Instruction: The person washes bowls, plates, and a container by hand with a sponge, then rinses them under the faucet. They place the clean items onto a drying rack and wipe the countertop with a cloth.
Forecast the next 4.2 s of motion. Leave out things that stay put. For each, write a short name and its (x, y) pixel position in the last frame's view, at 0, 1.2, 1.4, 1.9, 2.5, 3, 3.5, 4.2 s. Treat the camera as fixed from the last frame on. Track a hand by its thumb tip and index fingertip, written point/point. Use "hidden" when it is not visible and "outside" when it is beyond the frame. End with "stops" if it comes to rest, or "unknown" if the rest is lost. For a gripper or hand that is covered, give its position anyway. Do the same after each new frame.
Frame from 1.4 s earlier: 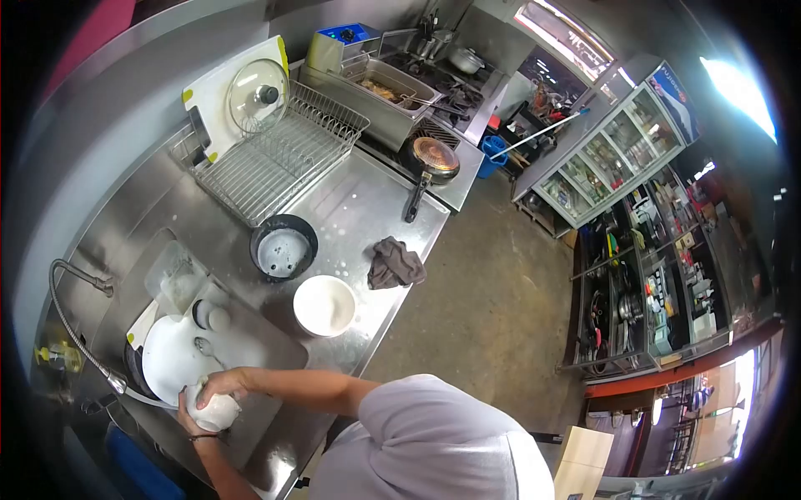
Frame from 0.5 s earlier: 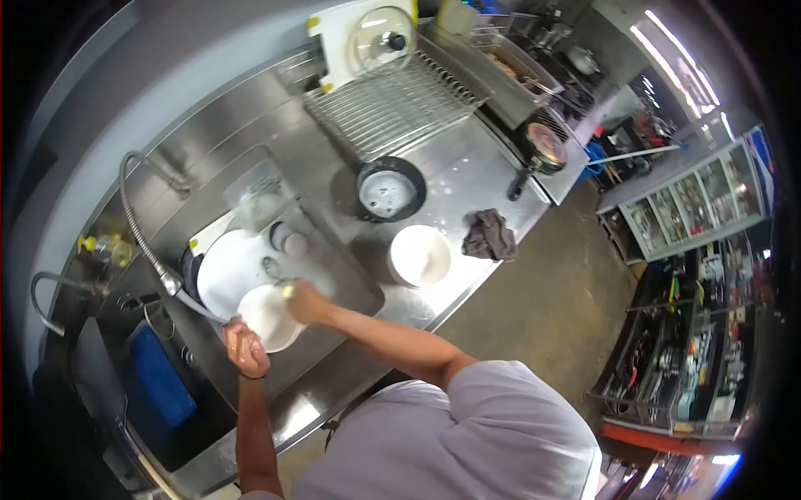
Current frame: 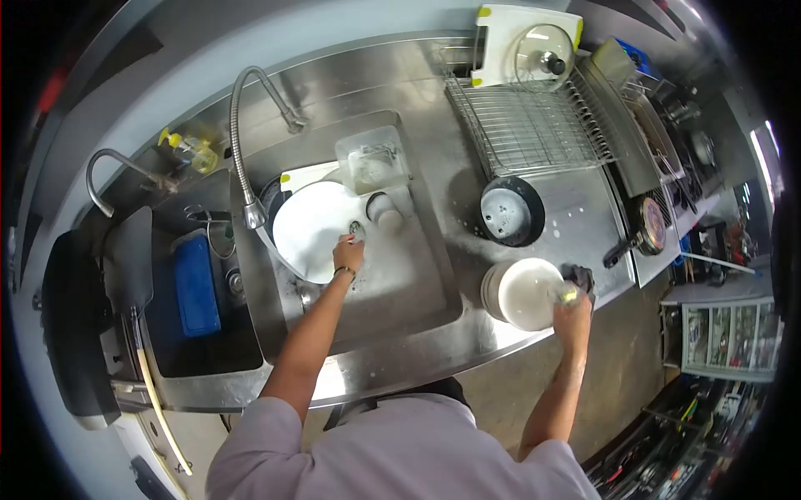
yellow sponge: (567, 295) (517, 205) (506, 206) (506, 202) (331, 227) (325, 208) (342, 233) (364, 215)
large white plate: (319, 230) (319, 230) (323, 232) (317, 242) (330, 255) (329, 258) (298, 233) (317, 263)
metal spoon: (357, 234) (388, 257) (388, 257) hidden hidden hidden hidden hidden
left hand: (362, 241)/(353, 238) (376, 232)/(360, 229) (312, 253)/(281, 260) (300, 256)/(288, 246) (317, 278)/(303, 257) (309, 279)/(297, 262) (278, 255)/(266, 246) (297, 289)/(281, 279)
right hand: (558, 295)/(563, 288) (517, 216)/(512, 193) (509, 219)/(503, 189) (502, 214)/(500, 187) (329, 223)/(340, 194) (317, 224)/(305, 201) (335, 247)/(332, 230) (357, 216)/(372, 206)

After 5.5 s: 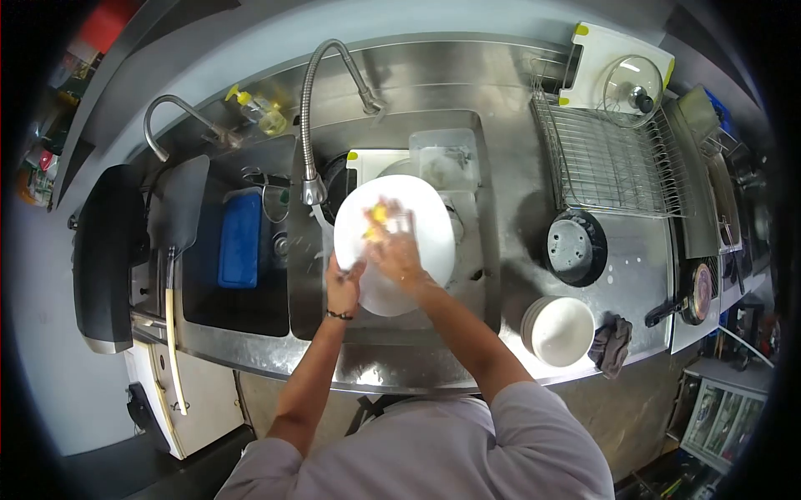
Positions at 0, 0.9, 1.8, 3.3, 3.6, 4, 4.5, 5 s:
yellow sponge: (378, 220) (446, 238) (372, 257) (370, 218) (401, 232) hidden hidden hidden
large white plate: (394, 244) (364, 235) (372, 232) (361, 243) (379, 239) (380, 252) (386, 250) (366, 259)
left hand: (360, 257)/(351, 241) (307, 227)/(321, 244) (322, 234)/(336, 246) (323, 241)/(330, 261) (372, 273)/(375, 262) (391, 263)/(386, 236) (346, 268)/(358, 262) (372, 288)/(366, 264)
right hand: (361, 242)/(358, 209) (425, 234)/(433, 225) (359, 256)/(361, 235) (357, 219)/(366, 193) (387, 215)/(381, 208) (428, 259)/(416, 245) (451, 233)/(451, 230) (353, 254)/(352, 223)

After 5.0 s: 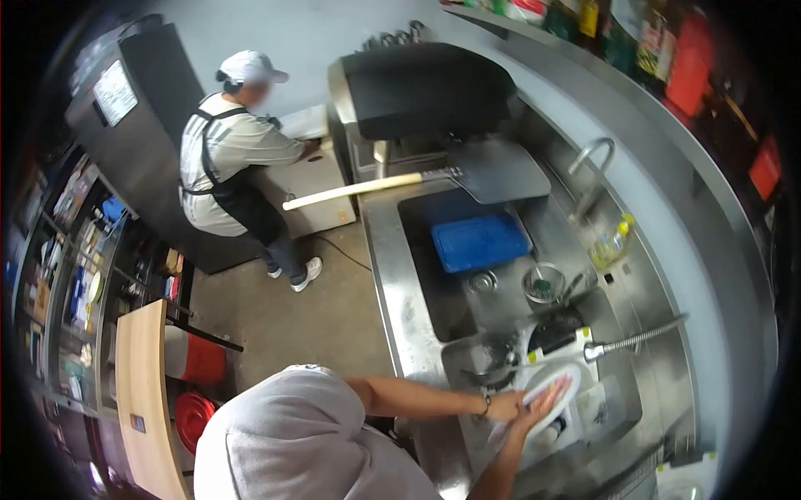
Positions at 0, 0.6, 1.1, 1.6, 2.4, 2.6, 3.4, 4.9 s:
yellow sponge: hidden (523, 404) (547, 468) outside stops
large white plate: (541, 403) (537, 392) (561, 399) (543, 386) (536, 375) (542, 387) (547, 395) (559, 404)
left hand: (518, 415)/(532, 401) (516, 386)/(523, 382) (559, 379)/(563, 376) (526, 360)/(521, 350) (537, 347)/(539, 343) (550, 364)/(554, 358) (586, 370)/(590, 373) (584, 350)/(587, 364)
right hand: (546, 393)/(563, 380) (522, 408)/(537, 396) outside (536, 407)/(562, 402) (550, 346)/(569, 338) (561, 395)/(558, 400) (543, 398)/(527, 387) (575, 419)/(557, 421)

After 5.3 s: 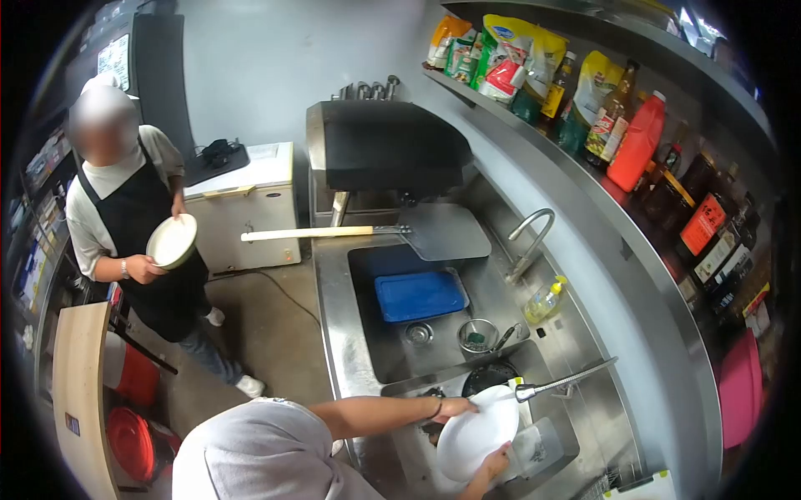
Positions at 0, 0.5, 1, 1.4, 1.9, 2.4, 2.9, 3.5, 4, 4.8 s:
large white plate: (478, 432) (486, 432) (474, 436) (487, 461) (485, 469) outside outside outside stops
left hand: (482, 412)/(487, 417) (488, 420)/(484, 412) (475, 412)/(473, 410) (467, 436)/(467, 431) (485, 434)/(489, 429) (432, 436)/(435, 432) (421, 448)/(421, 442) (424, 441)/(420, 437) (421, 444)/(420, 437) (367, 395)/(351, 370)
right hand: (507, 440)/(499, 451) (501, 407)/(514, 396) (482, 456)/(486, 455) (487, 494)/(500, 490) (485, 499)/outside outside outside outside outside unknown

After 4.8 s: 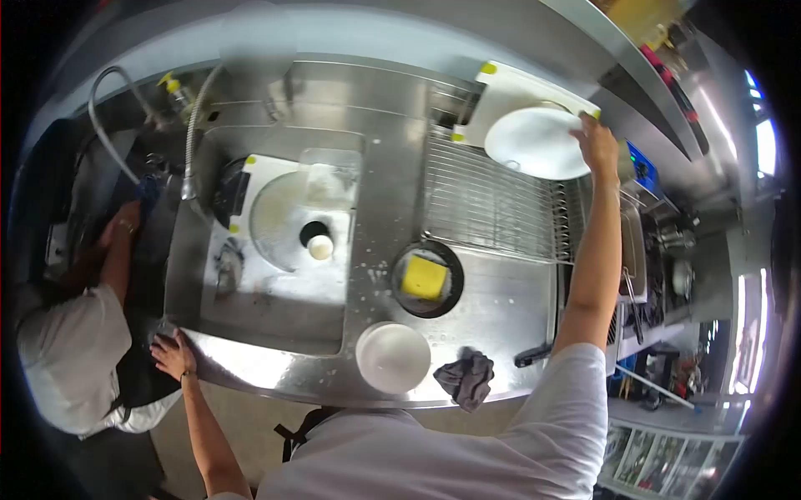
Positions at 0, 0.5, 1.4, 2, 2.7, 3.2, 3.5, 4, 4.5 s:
large white plate: (538, 142) (530, 142) (536, 154) (556, 141) (540, 157) stops
right hand: (573, 133)/(580, 115) (559, 126)/(565, 98) (570, 148)/(574, 131) (598, 124)/(602, 109) (571, 138)/(569, 115) (577, 156)/(580, 119) (575, 156)/(580, 119) (581, 170)/(588, 133) (597, 172)/(606, 142)

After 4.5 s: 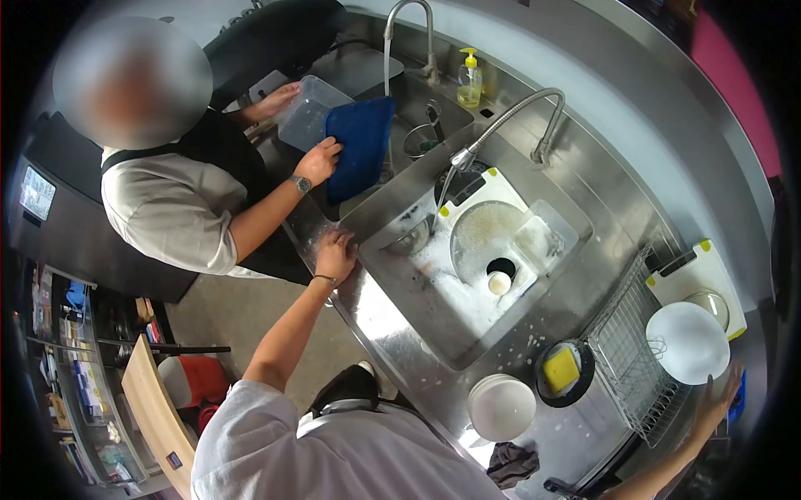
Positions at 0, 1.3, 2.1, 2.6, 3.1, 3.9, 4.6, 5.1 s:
small white bowl: (503, 409) (503, 409) (503, 409) (506, 409) (505, 418) (448, 221) (437, 207) (442, 204)
left hand: (355, 247)/(350, 232) (448, 233)/(454, 232) (358, 295)/(373, 255) (447, 220)/(451, 223) (450, 242)/(451, 247) (446, 208)/(454, 201) (433, 181)/(454, 192) (432, 180)/(449, 187)
right hand: (717, 379)/(737, 360) (441, 221)/(446, 223) (385, 324)/(425, 310) (505, 404)/(528, 412) (537, 429)/(543, 428) (455, 223)/(459, 223) (444, 206)/(469, 195) (434, 191)/(439, 193)

